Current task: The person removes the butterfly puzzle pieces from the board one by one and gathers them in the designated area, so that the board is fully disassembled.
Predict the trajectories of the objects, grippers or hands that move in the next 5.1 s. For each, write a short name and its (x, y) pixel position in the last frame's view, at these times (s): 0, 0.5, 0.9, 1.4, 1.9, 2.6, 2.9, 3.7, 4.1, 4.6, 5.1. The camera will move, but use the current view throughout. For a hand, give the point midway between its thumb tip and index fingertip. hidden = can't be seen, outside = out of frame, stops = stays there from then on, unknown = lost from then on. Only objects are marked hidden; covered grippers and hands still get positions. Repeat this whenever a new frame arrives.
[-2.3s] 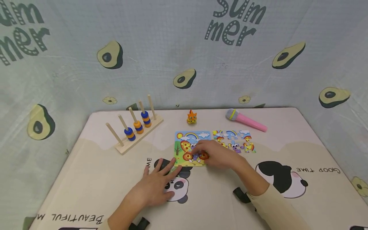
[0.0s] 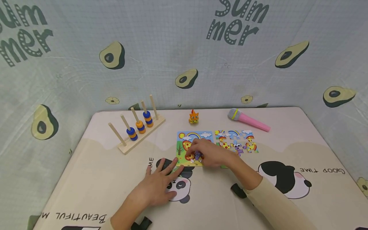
puzzle piece with purple butterfly tail: (195, 158) (195, 158) (196, 158) (201, 157) (220, 157) (240, 161) (241, 161) (241, 162) (240, 162) hidden hidden
right hand: (193, 158) (193, 159) (193, 159) (199, 158) (217, 159) (237, 161) (237, 161) (237, 162) (234, 159) (217, 157) (205, 158)

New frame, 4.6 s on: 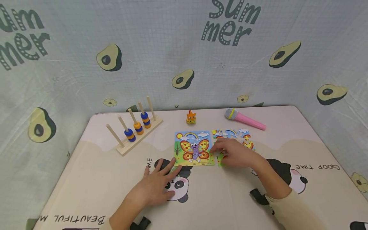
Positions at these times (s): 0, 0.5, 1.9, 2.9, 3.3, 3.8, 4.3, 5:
corner puzzle piece with orange wing: (207, 160) (207, 160) (206, 160) (206, 158) (211, 158) (225, 159) (238, 159) (253, 160)
right hand: (214, 156) (202, 157) (202, 160) (203, 160) (208, 160) (222, 160) (234, 161) (248, 161)

